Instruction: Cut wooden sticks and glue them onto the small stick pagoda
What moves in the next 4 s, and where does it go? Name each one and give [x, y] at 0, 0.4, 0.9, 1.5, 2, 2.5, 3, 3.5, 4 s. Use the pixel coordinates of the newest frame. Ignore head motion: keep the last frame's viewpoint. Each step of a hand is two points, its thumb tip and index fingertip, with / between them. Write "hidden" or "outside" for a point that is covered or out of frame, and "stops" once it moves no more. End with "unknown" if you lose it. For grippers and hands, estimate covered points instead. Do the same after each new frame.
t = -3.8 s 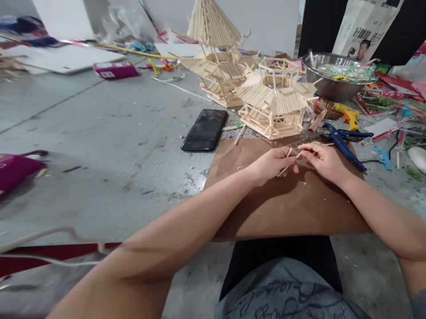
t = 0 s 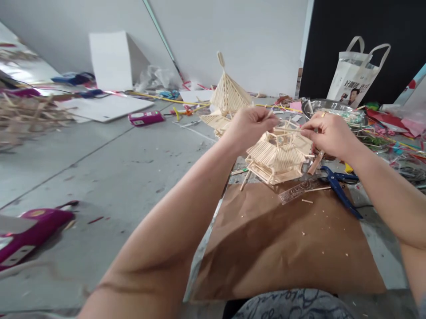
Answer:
thin wooden stick: [271, 112] [262, 112] [262, 118] [263, 119] [261, 118] [261, 120] [261, 121] [261, 121] [260, 116]
thin wooden stick: [295, 125] [282, 113] [275, 121] [276, 120] [276, 121] [277, 125] [277, 126] [277, 125] [280, 118]
left hand: [277, 122]/[273, 131] [267, 118]/[266, 124] [269, 123]/[270, 124] [269, 124]/[271, 125] [267, 124]/[270, 121] [266, 125]/[270, 125] [268, 123]/[270, 128] [268, 123]/[270, 127] [265, 125]/[269, 122]
right hand: [302, 131]/[299, 133] [289, 124]/[286, 126] [286, 128]/[285, 131] [285, 129]/[288, 130] [286, 132]/[288, 132] [285, 131]/[288, 133] [284, 131]/[287, 133] [282, 131]/[285, 132] [287, 125]/[289, 126]

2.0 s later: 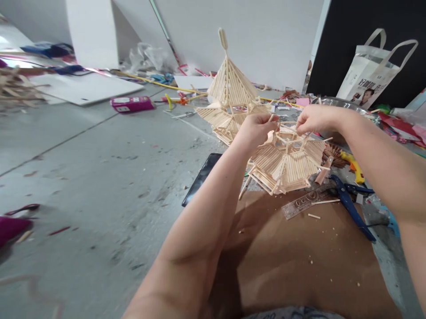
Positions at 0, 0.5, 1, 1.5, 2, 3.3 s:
thin wooden stick: [271, 118] [271, 121] [271, 121] [271, 122] [270, 116] [263, 105]
thin wooden stick: [288, 123] [290, 128] [290, 129] [289, 128] [293, 120] [296, 108]
left hand: [277, 126]/[281, 122] [277, 127]/[280, 127] [279, 125]/[280, 130] [279, 125]/[280, 130] [275, 127]/[280, 123] [268, 112]/[275, 111]
right hand: [299, 136]/[301, 137] [298, 135]/[301, 138] [297, 136]/[300, 138] [294, 135]/[298, 137] [301, 129]/[303, 130] [306, 117]/[304, 119]

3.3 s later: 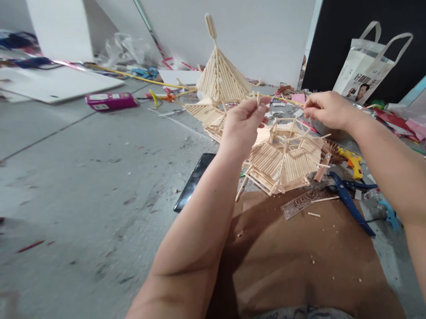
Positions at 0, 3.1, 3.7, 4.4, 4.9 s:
thin wooden stick: [258, 100] hidden [293, 128] [292, 127] [267, 107]
thin wooden stick: [294, 103] [300, 110] [299, 113] [298, 112] [285, 120]
right hand: [305, 113]/[302, 115] [306, 116]/[306, 118] [302, 119]/[303, 119] [302, 120]/[301, 121] [292, 123]/[291, 123]

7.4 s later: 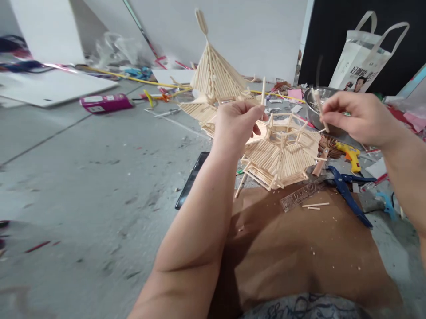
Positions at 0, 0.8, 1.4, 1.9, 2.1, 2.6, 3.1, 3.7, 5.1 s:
thin wooden stick: [263, 93] [263, 96] [265, 98] [267, 97] [268, 97] [279, 101] stops
thin wooden stick: [322, 113] [279, 114] [278, 115] [279, 115] [278, 116] [279, 120] [281, 125] stops
left hand: [263, 110]/[266, 119] [263, 111]/[265, 120] [265, 113]/[267, 121] [266, 113]/[268, 121] [266, 114]/[267, 121] [273, 117]/[272, 125] stops
right hand: [324, 118]/[323, 119] [290, 122]/[289, 125] [289, 123]/[289, 127] [291, 124]/[291, 128] [290, 125]/[290, 128] [290, 125]/[286, 126] [289, 126]/[284, 125] [288, 128]/[283, 127] [289, 127]/[284, 129]

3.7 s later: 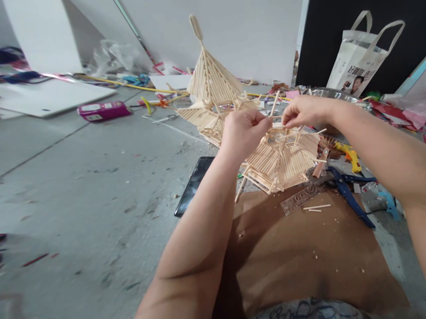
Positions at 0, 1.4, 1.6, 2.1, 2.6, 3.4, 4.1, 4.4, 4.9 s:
thin wooden stick: [274, 105] [273, 104] [272, 102] [270, 101] [270, 101] [309, 107] [328, 202] [319, 199] [311, 194]
thin wooden stick: [278, 128] [278, 128] [278, 127] [278, 129] [278, 128] [312, 195] [313, 195] [312, 193] [326, 187]
left hand: [270, 120]/[269, 129] [269, 121]/[268, 128] [268, 119]/[267, 127] [267, 119]/[265, 127] [266, 119]/[265, 128] [303, 129]/[299, 142] [324, 216]/[319, 223] [314, 213]/[309, 217] [308, 204]/[303, 212]
right hand: [286, 130]/[281, 129] [287, 129]/[282, 131] [287, 129]/[283, 131] [288, 129]/[284, 132] [287, 128]/[282, 131] [320, 196]/[315, 197] [320, 196]/[317, 195] [320, 195]/[316, 195] [323, 188]/[324, 190]

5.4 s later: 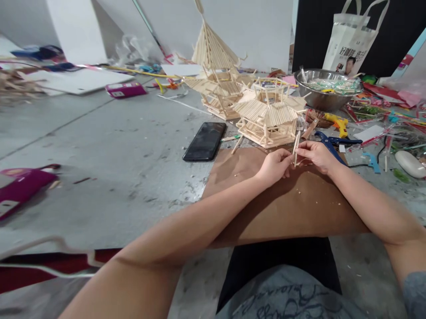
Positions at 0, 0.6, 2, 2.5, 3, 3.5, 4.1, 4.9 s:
thin wooden stick: [296, 144] [294, 147] [293, 155] [291, 158] [291, 158] [293, 146] [289, 141] [288, 135]
thin wooden stick: [296, 155] [295, 156] [308, 158] stops
blue-handled cutter: [333, 144] [333, 144] [333, 144] [333, 144] [333, 144] [331, 142] [338, 131] [324, 114]
left hand: [295, 156]/[293, 161] [296, 159]/[293, 167] [295, 156]/[293, 161] [294, 156]/[295, 161] [294, 156]/[295, 160] [291, 150]/[291, 157] [285, 145]/[287, 153] [283, 145]/[286, 153]
right hand: [293, 151]/[297, 151] [292, 153]/[295, 153] [300, 147]/[300, 144] [297, 149]/[297, 146] [299, 147]/[298, 145] [316, 139]/[321, 141] [335, 138]/[344, 138] [317, 132]/[313, 132]

